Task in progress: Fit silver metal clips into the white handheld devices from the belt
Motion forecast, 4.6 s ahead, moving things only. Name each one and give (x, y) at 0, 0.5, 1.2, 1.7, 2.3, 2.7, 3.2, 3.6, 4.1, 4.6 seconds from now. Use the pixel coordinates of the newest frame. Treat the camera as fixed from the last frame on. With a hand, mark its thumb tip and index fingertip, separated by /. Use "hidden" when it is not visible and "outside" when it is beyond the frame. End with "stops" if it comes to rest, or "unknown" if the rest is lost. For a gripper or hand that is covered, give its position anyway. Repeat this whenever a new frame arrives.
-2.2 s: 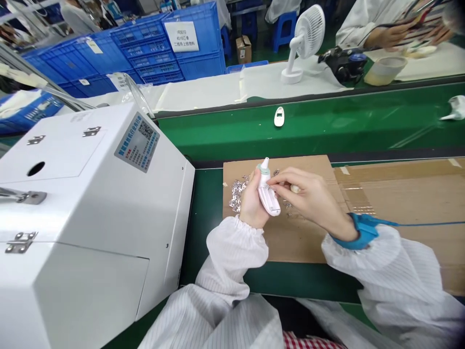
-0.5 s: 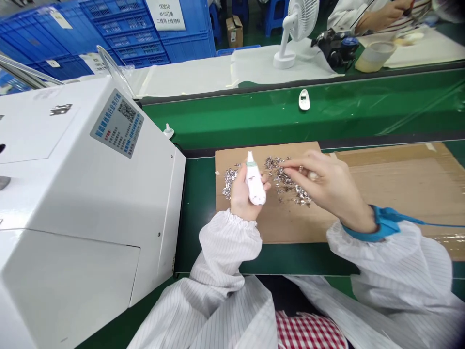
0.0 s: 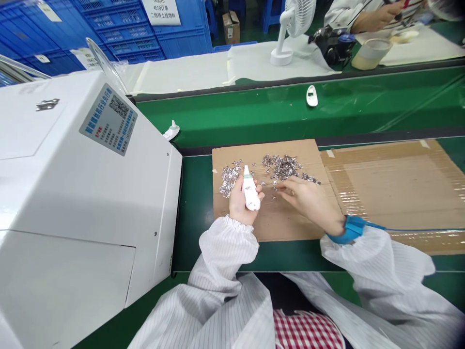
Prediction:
white handheld thermometer: (250, 190) (259, 196) (263, 197) (271, 206) (273, 211) (273, 211) (272, 212) (273, 211) (274, 212) (221, 105)
screwdriver with pale handle: hidden hidden hidden hidden (298, 194) (297, 194) (291, 198) (290, 199) (283, 199) (364, 201)
left hand: (242, 174)/(250, 175) (252, 178)/(259, 176) (257, 177)/(261, 173) (263, 187)/(270, 189) (269, 190)/(269, 193) (268, 191)/(269, 193) (268, 192)/(268, 195) (268, 190)/(269, 194) (272, 193)/(269, 196) (229, 97)/(225, 102)
right hand: (281, 192)/(278, 191) (273, 186)/(270, 187) (272, 196)/(267, 197) unknown

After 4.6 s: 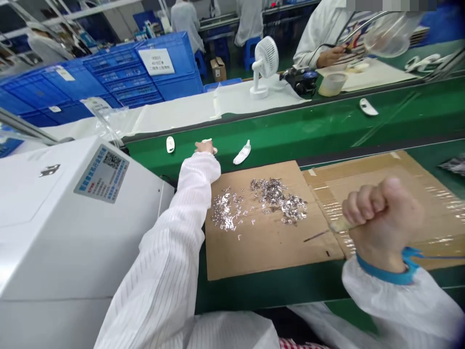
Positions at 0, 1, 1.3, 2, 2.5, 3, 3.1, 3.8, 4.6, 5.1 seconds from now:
white handheld thermometer: (206, 142) (215, 149) (220, 152) stops
white handheld thermometer: (243, 152) (226, 157) (213, 198) (249, 223) (250, 224) (253, 226) (253, 226) (250, 241) (256, 236) (260, 239)
screwdriver with pale handle: (339, 225) hidden hidden (263, 212) (265, 214) (267, 214) hidden hidden hidden hidden
left hand: (216, 131)/(213, 135) (227, 140)/(224, 139) (210, 183)/(215, 182) (240, 199)/(249, 201) (241, 199)/(249, 202) (245, 201)/(251, 199) (247, 202)/(252, 200) (246, 221)/(255, 222) (246, 212)/(251, 217) (249, 215)/(252, 216)
right hand: (382, 177)/(381, 214) (258, 195)/(258, 198) (260, 193)/(261, 198) (246, 215)/(250, 221) (247, 216)/(251, 222) (251, 218)/(255, 224) (249, 218)/(254, 225) (277, 210)/(274, 209) (262, 233)/(258, 236) (266, 239)/(261, 242)

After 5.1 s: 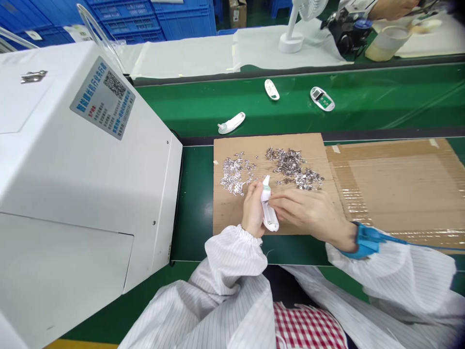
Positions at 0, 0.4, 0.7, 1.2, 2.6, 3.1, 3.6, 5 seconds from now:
white handheld thermometer: (268, 206) (270, 206) (271, 207) (275, 210) (276, 211) (277, 210) (240, 88) (292, 78)
white handheld thermometer: (232, 123) (232, 123) (232, 123) (232, 123) (232, 123) (232, 123) (232, 123) (238, 160)
screwdriver with pale handle: hidden hidden hidden (308, 193) (300, 195) (293, 199) (394, 194) hidden
left hand: (261, 182)/(263, 183) (263, 181)/(267, 182) (265, 184)/(268, 185) (269, 190)/(273, 194) (268, 190)/(271, 195) (270, 191)/(272, 197) (241, 101)/(236, 90) (242, 139)/(250, 141)
right hand: (278, 205)/(271, 208) (281, 203)/(274, 203) (280, 208)/(275, 212) (374, 137)/(355, 190) (366, 152)/(346, 202) (334, 169)/(320, 210) outside (303, 162)/(299, 165)

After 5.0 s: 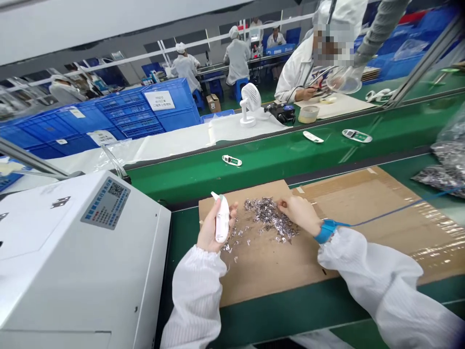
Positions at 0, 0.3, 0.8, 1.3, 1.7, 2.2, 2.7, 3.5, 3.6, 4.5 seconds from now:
white handheld thermometer: (222, 218) (235, 234) (245, 245) (246, 248) (229, 258) (210, 266) (237, 263) (243, 266) (246, 267) (250, 271)
screwdriver with pale handle: hidden hidden hidden hidden hidden hidden (260, 238) (270, 231) (272, 230) (244, 264)
left hand: (221, 201)/(227, 202) (229, 221)/(236, 214) (238, 225)/(237, 212) (238, 228)/(239, 215) (224, 236)/(228, 230) (208, 244)/(211, 243) (236, 236)/(238, 231) (244, 241)/(249, 238) (250, 243)/(252, 243) (258, 246)/(258, 247)
right hand: (281, 206)/(280, 209) (280, 206)/(279, 207) (251, 240)/(246, 242) (251, 244)/(244, 240) (261, 237)/(256, 237) (255, 225)/(254, 229) (248, 250)/(250, 253) (249, 254)/(253, 261) (249, 232)/(253, 239) (251, 235)/(267, 261)

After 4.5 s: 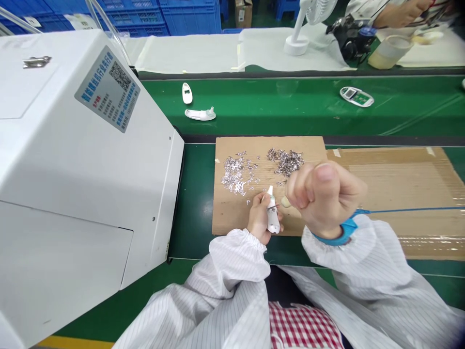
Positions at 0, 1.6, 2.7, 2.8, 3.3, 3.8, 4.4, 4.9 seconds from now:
white handheld thermometer: (272, 211) (209, 96) stops
white handheld thermometer: (201, 114) (201, 114) (280, 178) (279, 179) (284, 186) (287, 189) (278, 194) (226, 188)
screwdriver with pale handle: (286, 202) (376, 221) hidden hidden hidden hidden hidden hidden
left hand: (271, 194)/(269, 195) (227, 115)/(227, 100) (266, 163)/(269, 157) (266, 164)/(269, 157) (269, 165)/(269, 158) (271, 167)/(271, 160) (270, 173)/(271, 165) (224, 172)/(227, 171)
right hand: (318, 169)/(312, 205) (373, 182)/(369, 205) (283, 173)/(280, 177) (282, 176)/(279, 179) (281, 185)/(280, 186) (285, 186)/(282, 190) (279, 201)/(273, 202) (268, 188)/(266, 190)

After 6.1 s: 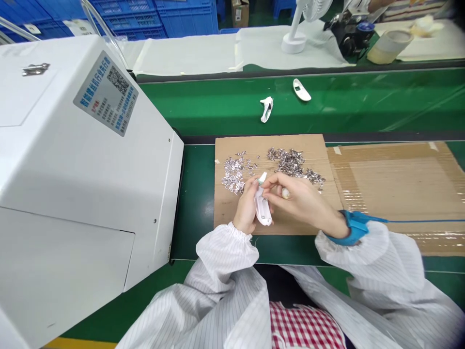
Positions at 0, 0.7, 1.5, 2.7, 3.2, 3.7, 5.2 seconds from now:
white handheld thermometer: (262, 202) (266, 203) (274, 207) (274, 207) (244, 164) hidden (263, 79)
white handheld thermometer: hidden hidden hidden (181, 113) (181, 113) (181, 113) (286, 146)
screwdriver with pale handle: (285, 193) (292, 193) (309, 192) (300, 192) (316, 166) hidden (322, 152)
left hand: (259, 179)/(263, 176) (262, 182)/(268, 179) (268, 191)/(270, 190) (268, 191)/(270, 190) (241, 146)/(244, 147) unknown
right hand: (266, 191)/(266, 189) (267, 195)/(266, 200) (404, 131)/(360, 179) (358, 141)/(306, 169) (296, 160)/(297, 169) (284, 183)/(279, 187) (288, 151)/(285, 149)

